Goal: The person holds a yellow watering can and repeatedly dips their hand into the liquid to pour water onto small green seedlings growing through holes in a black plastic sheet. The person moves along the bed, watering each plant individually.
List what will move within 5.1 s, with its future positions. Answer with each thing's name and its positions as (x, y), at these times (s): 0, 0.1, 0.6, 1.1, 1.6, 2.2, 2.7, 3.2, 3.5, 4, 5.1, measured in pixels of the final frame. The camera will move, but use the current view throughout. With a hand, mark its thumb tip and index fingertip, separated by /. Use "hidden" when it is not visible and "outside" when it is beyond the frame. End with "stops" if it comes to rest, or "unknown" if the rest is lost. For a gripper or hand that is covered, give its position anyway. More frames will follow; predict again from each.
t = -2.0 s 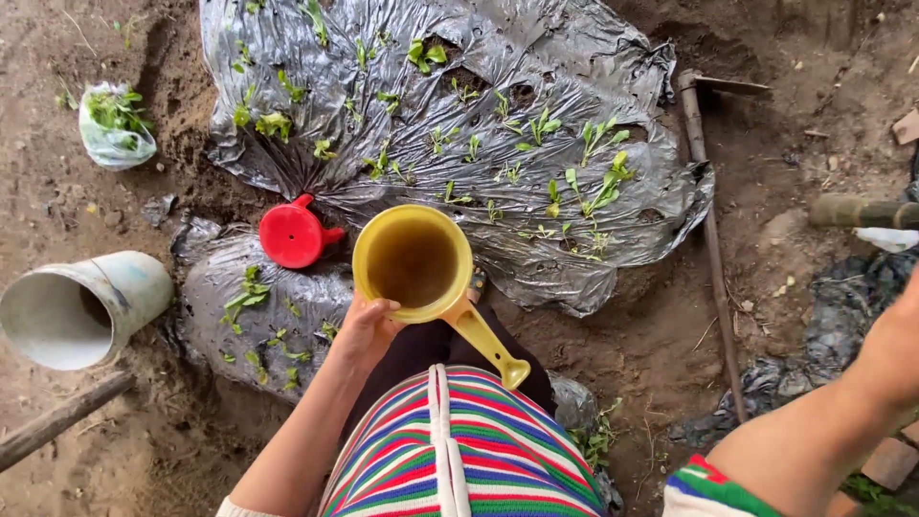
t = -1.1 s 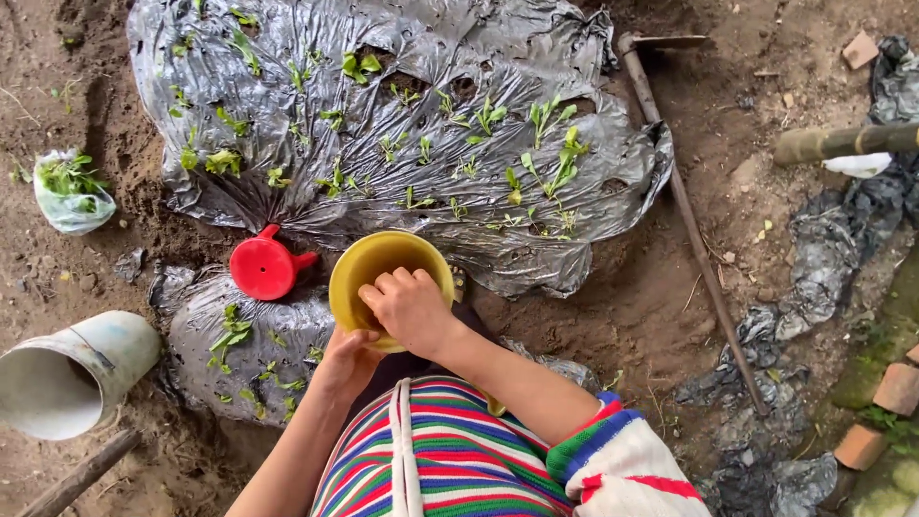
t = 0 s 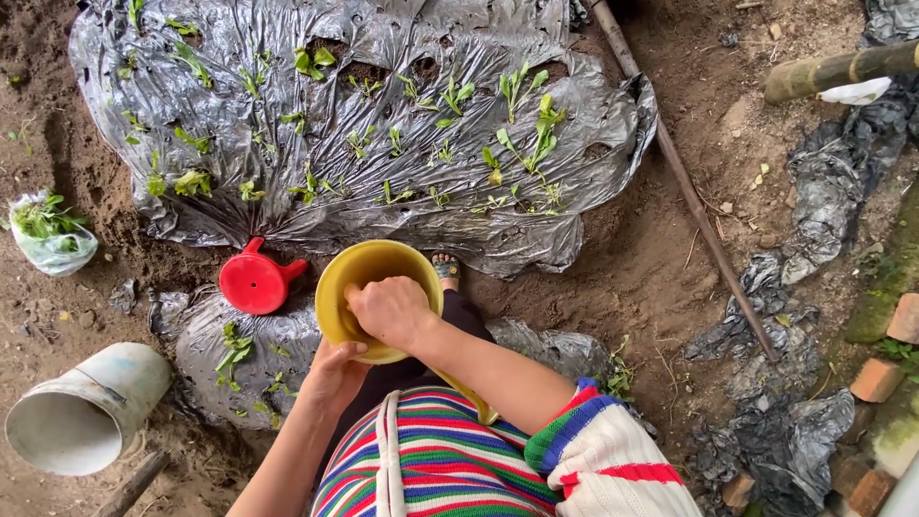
yellow plastic water scoop with handle: (378, 300) (377, 300) (370, 305) (371, 305) (345, 313) (349, 311) (335, 285) (148, 260) (126, 247) (193, 272) (181, 283)
left hand: (366, 348)/(358, 306) (365, 347)/(357, 306) (359, 354)/(351, 312) (360, 353)/(349, 311) (336, 363)/(330, 312) (343, 355)/(325, 309) (324, 328)/(300, 274) (126, 310)/(121, 255) (108, 290)/(87, 239) (170, 314)/(159, 261) (166, 329)/(164, 277)
right hand: (360, 297)/(368, 309) (355, 296)/(366, 307) (362, 305)/(365, 311) (370, 320)/(372, 313) (426, 37)/(433, 3) (408, 247)/(409, 228) (316, 299)/(302, 269) (95, 47)/(95, 42) (204, 177)/(191, 154) (169, 277)/(164, 244) (170, 271)/(154, 252)

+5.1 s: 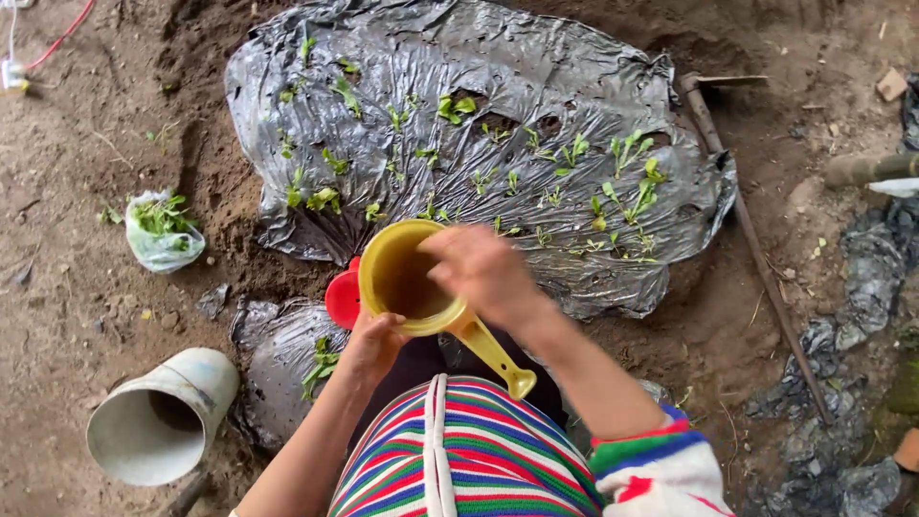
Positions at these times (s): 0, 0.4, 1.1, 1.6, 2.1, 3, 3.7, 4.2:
yellow plastic water scoop with handle: (414, 277) (450, 287) (402, 271) (443, 265) (423, 266) (411, 252) (340, 209) (77, 161)
left hand: (406, 316)/(389, 271) (435, 326)/(416, 276) (393, 315)/(377, 268) (423, 307)/(409, 261) (408, 311)/(399, 263) (397, 293)/(382, 251) (315, 244)/(302, 193) (49, 202)/(82, 167)
right hand: (439, 262)/(435, 244) (448, 282)/(445, 249) (757, 173)/(770, 146) (430, 269)/(433, 272) (660, 168)/(669, 122) (619, 164)/(625, 147) (323, 211)/(326, 189) outside

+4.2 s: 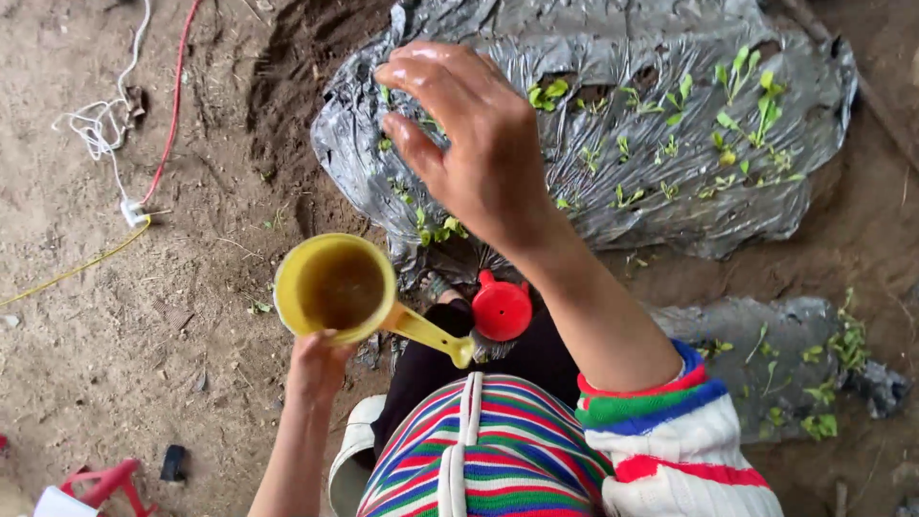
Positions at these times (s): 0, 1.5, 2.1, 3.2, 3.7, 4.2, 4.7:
yellow plastic water scoop with handle: (336, 289) (287, 292) (328, 273) (329, 280) (313, 286) (244, 296) (317, 278)
left hand: (341, 334)/(332, 291) (286, 327)/(275, 290) (320, 312)/(307, 271) (322, 319)/(312, 278) (305, 323)/(297, 282) (249, 336)/(240, 304) (314, 316)/(302, 274)
right hand: (393, 118)/(395, 93) (365, 85)/(338, 52) (344, 277)/(349, 287) (312, 277)/(301, 279) (292, 276)/(285, 281) (358, 225)/(337, 218) (310, 279)/(304, 282)

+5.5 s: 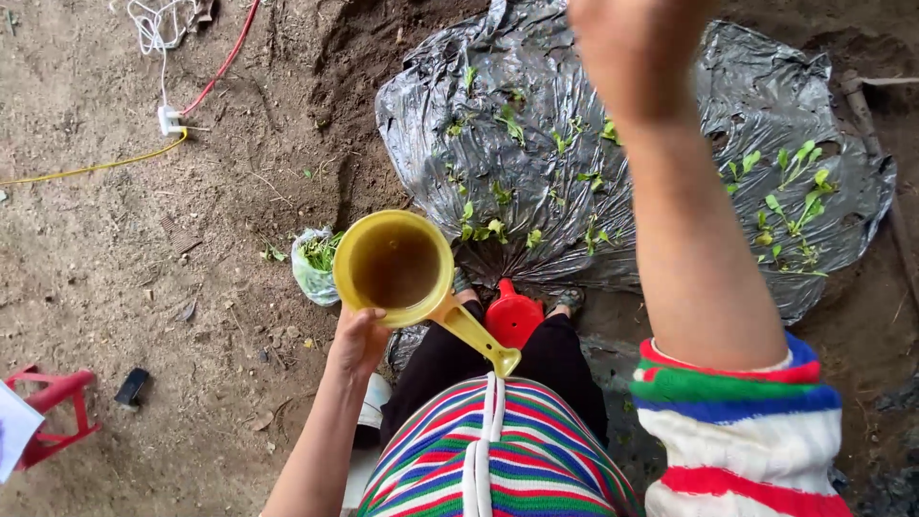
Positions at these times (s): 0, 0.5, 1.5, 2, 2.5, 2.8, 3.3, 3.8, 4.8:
yellow plastic water scoop with handle: (393, 267) (418, 257) (407, 257) (436, 254) (413, 264) (417, 265) (461, 268) (492, 272) (629, 297)
left hand: (385, 305)/(367, 255) (406, 297)/(385, 247) (393, 299)/(371, 249) (419, 293)/(399, 240) (401, 303)/(382, 249) (405, 306)/(382, 255) (443, 305)/(416, 251) (491, 322)/(456, 264) (612, 338)/(595, 286)
right hand: (549, 20)/(549, 7) (410, 238)/(410, 234) (609, 25)/outside (440, 256)/(442, 255) (655, 22)/outside (564, 115)/(562, 81) (462, 268)/(462, 272) (731, 91)/(748, 56) (729, 208)/(732, 206)

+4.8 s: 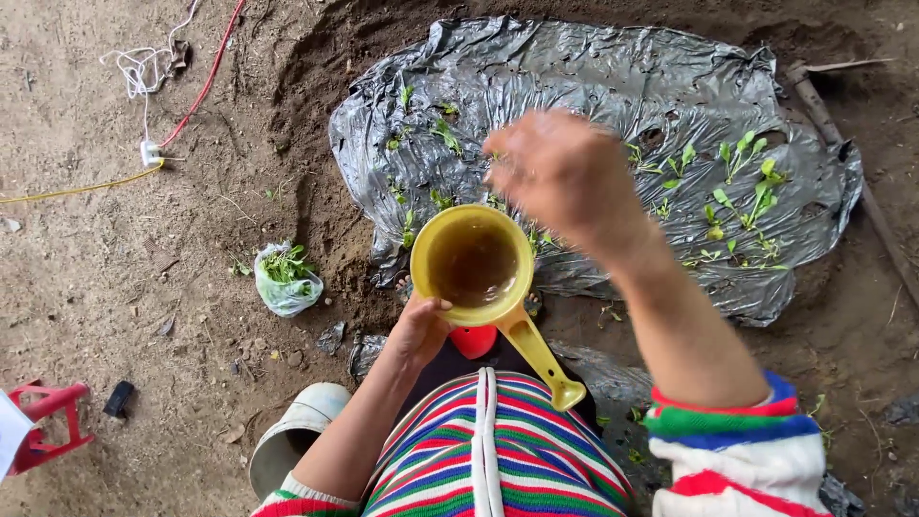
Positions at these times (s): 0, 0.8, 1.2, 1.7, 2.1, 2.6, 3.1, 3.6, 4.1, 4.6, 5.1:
yellow plastic water scoop with handle: (471, 264) (460, 262) (491, 273) (489, 279) (525, 288) (557, 297) (484, 268) (444, 233) (469, 228) (489, 223) (598, 249)
left hand: (444, 301)/(447, 258) (444, 302)/(430, 252) (472, 310)/(455, 256) (482, 323)/(466, 273) (519, 332)/(494, 280) (542, 336)/(507, 277) (472, 306)/(453, 265) (435, 270)/(409, 229) (455, 261)/(430, 216) (483, 264)/(456, 221) (583, 287)/(548, 238)
right hand: (497, 158)/(501, 156) (502, 227)/(494, 207) (502, 267)/(498, 252) outside (761, 136)/(787, 93) (537, 306)/(539, 308) (497, 94)/(494, 74) (462, 168)/(451, 153) (465, 193)/(466, 177) (685, 75)/(699, 37) (585, 253)/(585, 256)

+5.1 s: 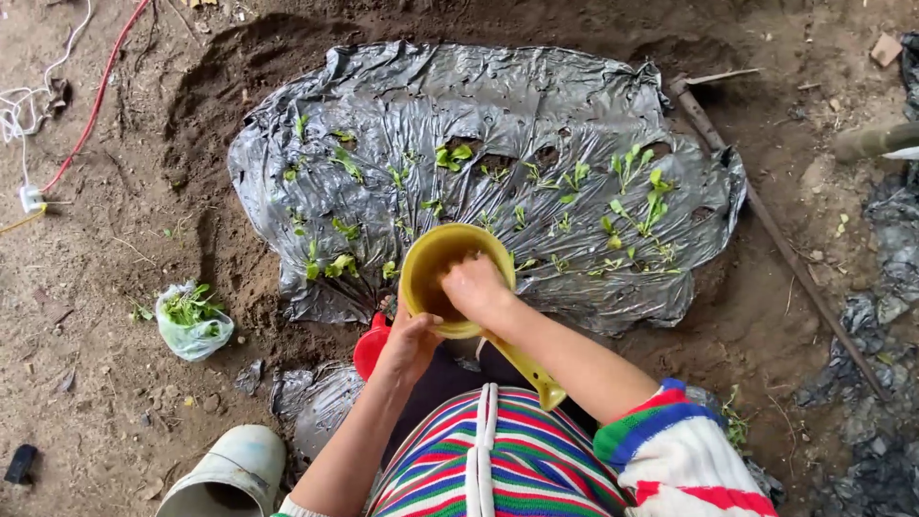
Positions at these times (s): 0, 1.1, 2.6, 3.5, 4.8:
yellow plastic water scoop with handle: (457, 280) (504, 302) (505, 290) (531, 286) (510, 298)
left hand: (439, 321)/(411, 272) (494, 345)/(469, 299) (483, 326)/(468, 266) (524, 269)/(541, 255) (513, 312)/(531, 300)
right hand: (451, 283)/(451, 286) (505, 302)/(497, 281) (527, 388)/(526, 372) (520, 388)/(520, 386) (507, 400)/(511, 389)

